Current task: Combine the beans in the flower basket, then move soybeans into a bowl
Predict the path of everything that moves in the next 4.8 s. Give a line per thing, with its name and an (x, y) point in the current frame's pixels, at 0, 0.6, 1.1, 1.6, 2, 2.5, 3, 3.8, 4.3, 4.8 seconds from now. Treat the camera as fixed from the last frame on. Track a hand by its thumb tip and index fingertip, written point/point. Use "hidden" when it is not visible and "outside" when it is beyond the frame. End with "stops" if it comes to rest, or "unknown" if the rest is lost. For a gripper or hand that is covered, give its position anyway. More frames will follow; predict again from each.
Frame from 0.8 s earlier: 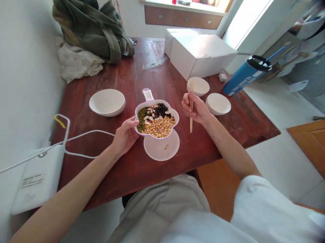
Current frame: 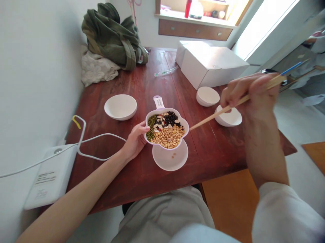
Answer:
pair of wooden chopsticks: (234, 105) (207, 107) (197, 113) (195, 112) (195, 110) (193, 113) (192, 112) (196, 121) (192, 124) (193, 124)
right hand: (259, 75)/(231, 107) (243, 74)/(211, 106) (199, 98)/(197, 114) (193, 92)/(195, 109) (199, 87)/(197, 108) (191, 93)/(194, 109) (186, 97)/(191, 109) (204, 102)/(201, 116) (204, 96)/(200, 114) (203, 102)/(199, 118)

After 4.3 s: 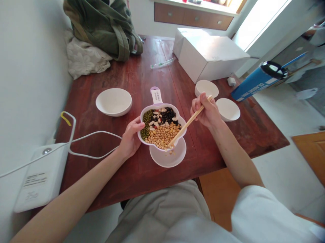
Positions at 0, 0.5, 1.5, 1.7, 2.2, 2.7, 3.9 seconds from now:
right hand: (204, 91)/(199, 110) (203, 97)/(198, 114) (209, 93)/(201, 112) (210, 92)/(203, 110) (218, 94)/(204, 113) (202, 117)/(188, 129) (199, 108)/(188, 126)

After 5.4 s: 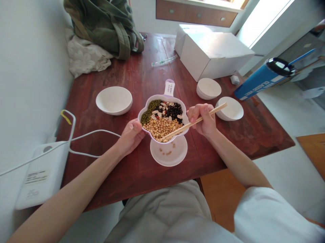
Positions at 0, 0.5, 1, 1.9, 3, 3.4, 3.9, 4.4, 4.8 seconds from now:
left hand: (139, 120)/(153, 121) (143, 114)/(150, 121) (144, 116)/(151, 122) (145, 118)/(155, 114) (146, 119)/(154, 116) (146, 119)/(155, 114) stops
right hand: (205, 103)/(193, 123) (201, 105)/(189, 123) (203, 104)/(192, 123) (211, 97)/(194, 118) (212, 100)/(195, 122) (207, 103)/(195, 125) stops

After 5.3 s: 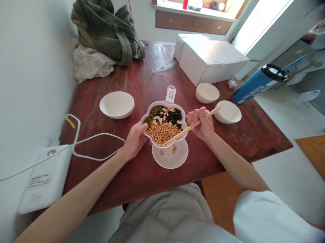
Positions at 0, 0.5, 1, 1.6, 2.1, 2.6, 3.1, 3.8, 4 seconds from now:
right hand: (204, 106)/(196, 127) (216, 105)/(197, 126) (217, 104)/(197, 126) (216, 102)/(198, 124) (209, 107)/(197, 128) (207, 110)/(195, 128) (205, 112)/(194, 129) (217, 105)/(197, 125) (219, 103)/(198, 124)

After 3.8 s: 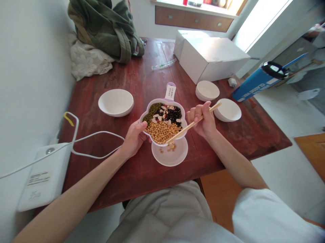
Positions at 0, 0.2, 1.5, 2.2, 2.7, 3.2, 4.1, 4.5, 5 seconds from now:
pair of wooden chopsticks: (194, 124) (196, 120) (194, 122) (200, 119) (197, 121) (196, 121) (195, 122) (195, 122) (197, 119)
left hand: (148, 121)/(155, 114) (148, 121)/(155, 115) (148, 121)/(155, 116) (149, 122)/(155, 122) (149, 122)/(156, 118) (148, 122)/(155, 121) (148, 121)/(155, 117) stops
right hand: (217, 102)/(197, 123) (220, 100)/(198, 121) (212, 104)/(194, 125) (216, 104)/(198, 123) (221, 100)/(199, 122) (211, 105)/(197, 125) (218, 101)/(198, 123) (214, 105)/(195, 125) (217, 99)/(199, 121)

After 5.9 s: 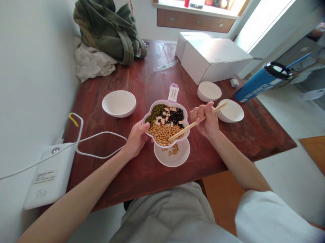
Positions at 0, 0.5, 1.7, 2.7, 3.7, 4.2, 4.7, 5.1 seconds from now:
right hand: (219, 102)/(200, 124) (215, 104)/(198, 125) (219, 100)/(200, 123) (219, 103)/(199, 123) (222, 102)/(201, 123) (211, 113)/(196, 130) (203, 124)/(191, 133) (204, 117)/(192, 131)

